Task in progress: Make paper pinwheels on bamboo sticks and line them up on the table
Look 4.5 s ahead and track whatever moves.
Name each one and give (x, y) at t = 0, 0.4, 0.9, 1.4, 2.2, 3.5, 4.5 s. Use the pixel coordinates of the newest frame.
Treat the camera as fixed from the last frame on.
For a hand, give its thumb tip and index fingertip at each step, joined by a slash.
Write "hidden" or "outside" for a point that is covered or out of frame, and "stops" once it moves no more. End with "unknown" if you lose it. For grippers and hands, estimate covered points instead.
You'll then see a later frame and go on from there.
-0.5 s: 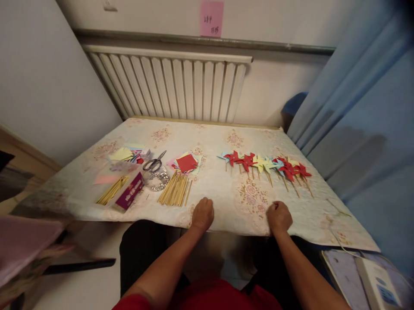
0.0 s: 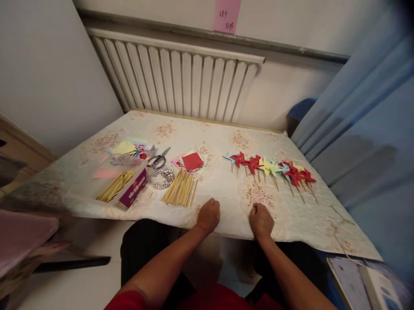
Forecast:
red paper pinwheel sheet: (193, 161) (193, 161) (193, 161) (193, 161) (192, 162) (212, 165) (207, 181)
left hand: (217, 208)/(218, 210) (217, 207)/(217, 209) (215, 201)/(217, 205) (202, 186)/(204, 189) (198, 183)/(199, 185) (199, 176)/(201, 176) (201, 178)/(204, 176)
right hand: (256, 208)/(255, 206) (244, 206)/(243, 204) (229, 194)/(228, 194) (207, 174)/(206, 174) (189, 171)/(190, 167) (213, 166)/(216, 163) (209, 178)/(212, 178)

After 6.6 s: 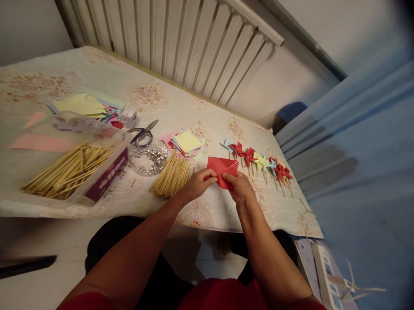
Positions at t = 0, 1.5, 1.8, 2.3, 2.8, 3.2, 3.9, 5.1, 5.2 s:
red paper pinwheel sheet: (223, 171) (217, 174) (218, 172) (215, 169) (211, 171) stops
left hand: (216, 180)/(217, 183) (212, 178)/(209, 181) (213, 173)/(208, 170) (213, 175)/(211, 170) (210, 174)/(209, 172) (211, 175)/(209, 175) (210, 176)/(209, 178) stops
right hand: (221, 174)/(223, 171) (214, 177)/(216, 175) (217, 174)/(219, 172) (215, 171)/(218, 170) (212, 172)/(213, 171) (211, 173)/(214, 171) (213, 174)/(215, 171) (217, 181)/(216, 184) (217, 180)/(217, 185)

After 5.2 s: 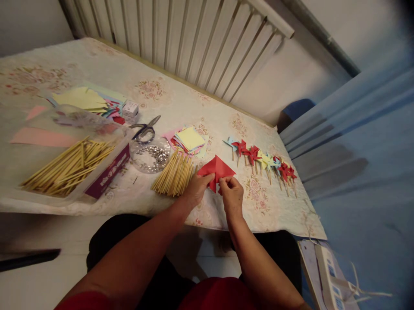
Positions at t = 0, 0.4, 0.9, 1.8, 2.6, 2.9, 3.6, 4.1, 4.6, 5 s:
red paper pinwheel sheet: (216, 172) (216, 173) (216, 173) (221, 178) (222, 187) (222, 185) (222, 181) stops
left hand: (216, 175)/(212, 179) (216, 176)/(211, 181) (217, 175)/(212, 180) (221, 180)/(222, 180) (219, 190)/(222, 189) (222, 187)/(223, 185) (222, 183)/(220, 182) stops
right hand: (221, 179)/(220, 184) (220, 180)/(221, 185) (220, 180)/(220, 185) (238, 170)/(231, 176) (222, 189)/(221, 187) (222, 186)/(220, 184) (220, 181)/(220, 181) (219, 182)/(220, 181) (236, 183)/(235, 177) (230, 190)/(228, 184)

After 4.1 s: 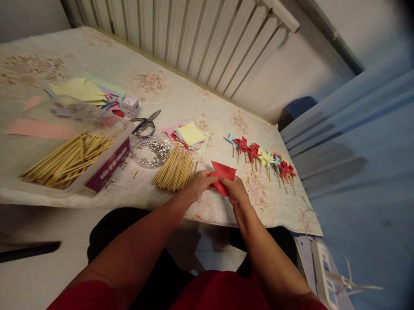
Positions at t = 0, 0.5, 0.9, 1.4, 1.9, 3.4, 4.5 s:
red paper pinwheel sheet: (222, 177) (222, 175) (222, 175) (222, 175) (222, 175) (223, 177) (222, 189)
left hand: (222, 179)/(219, 179) (221, 177)/(218, 175) (220, 177)/(219, 176) (221, 178)/(219, 176) (220, 180)/(218, 179) (220, 181)/(219, 181) (221, 192)/(218, 191)
right hand: (219, 178)/(220, 177) (236, 179)/(235, 173) (230, 186)/(228, 180) (225, 180)/(225, 183) (223, 179)/(225, 185) (222, 180)/(226, 186) (223, 192)/(221, 191)

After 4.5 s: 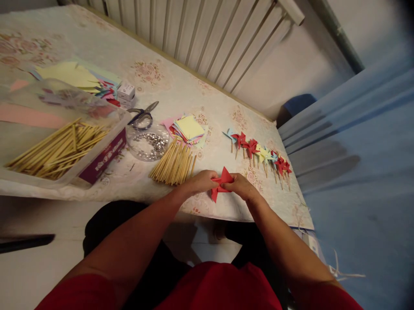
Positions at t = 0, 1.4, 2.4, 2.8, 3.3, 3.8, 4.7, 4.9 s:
red paper pinwheel sheet: (221, 183) (220, 173) stops
left hand: (219, 186)/(217, 186) (221, 173)/(219, 172) (218, 177)/(219, 175) stops
right hand: (221, 186)/(220, 185) (236, 173)/(233, 172) (225, 175)/(226, 178) (222, 176)/(227, 180) stops

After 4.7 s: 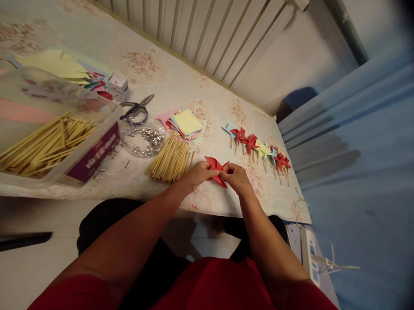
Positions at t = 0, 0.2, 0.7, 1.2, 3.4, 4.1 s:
red paper pinwheel sheet: (217, 172) (217, 171) (219, 169) (220, 171) (211, 167) (215, 164)
small metal pin: hidden hidden hidden hidden (183, 131) (225, 184)
left hand: (220, 173)/(219, 172) (219, 173)/(217, 172) (220, 170)/(218, 170) (220, 173)/(219, 171) (215, 167)/(212, 165) (214, 165)/(212, 164)
right hand: (220, 173)/(224, 175) (220, 172)/(225, 175) (223, 171)/(224, 168) (219, 171)/(218, 171) (188, 125)/(188, 127) (226, 185)/(224, 188)

